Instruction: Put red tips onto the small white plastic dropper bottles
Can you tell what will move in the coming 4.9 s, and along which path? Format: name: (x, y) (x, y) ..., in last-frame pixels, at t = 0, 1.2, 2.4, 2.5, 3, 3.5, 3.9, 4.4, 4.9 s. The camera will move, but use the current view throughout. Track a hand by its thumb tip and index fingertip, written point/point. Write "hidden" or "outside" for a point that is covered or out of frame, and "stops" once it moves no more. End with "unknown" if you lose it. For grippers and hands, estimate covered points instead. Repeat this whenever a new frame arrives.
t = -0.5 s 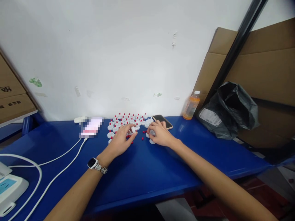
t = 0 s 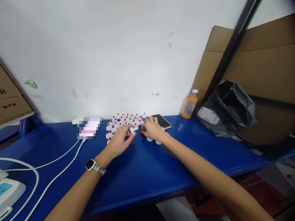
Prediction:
small white dropper bottle: (134, 130) (134, 127) (142, 128) stops
small white dropper bottle: hidden hidden (148, 133) (148, 132) (134, 127) (134, 128) (132, 126) (132, 126) (140, 134)
small red tip: hidden hidden hidden hidden hidden hidden (136, 124) (135, 127) (140, 130)
left hand: (136, 133)/(135, 127) (136, 130)/(137, 123) (134, 132)/(134, 131) (135, 132)/(135, 132) (135, 131)/(136, 124) (135, 131)/(136, 125) (132, 129)/(132, 123) (134, 129)/(135, 122) (129, 128)/(129, 123)
right hand: (142, 131)/(143, 132) (137, 124)/(141, 126) (147, 129)/(148, 129) (148, 129)/(149, 130) (143, 125)/(143, 127) (145, 131)/(145, 132) (135, 121)/(137, 123) (136, 123)/(142, 128) (138, 129)/(140, 131)

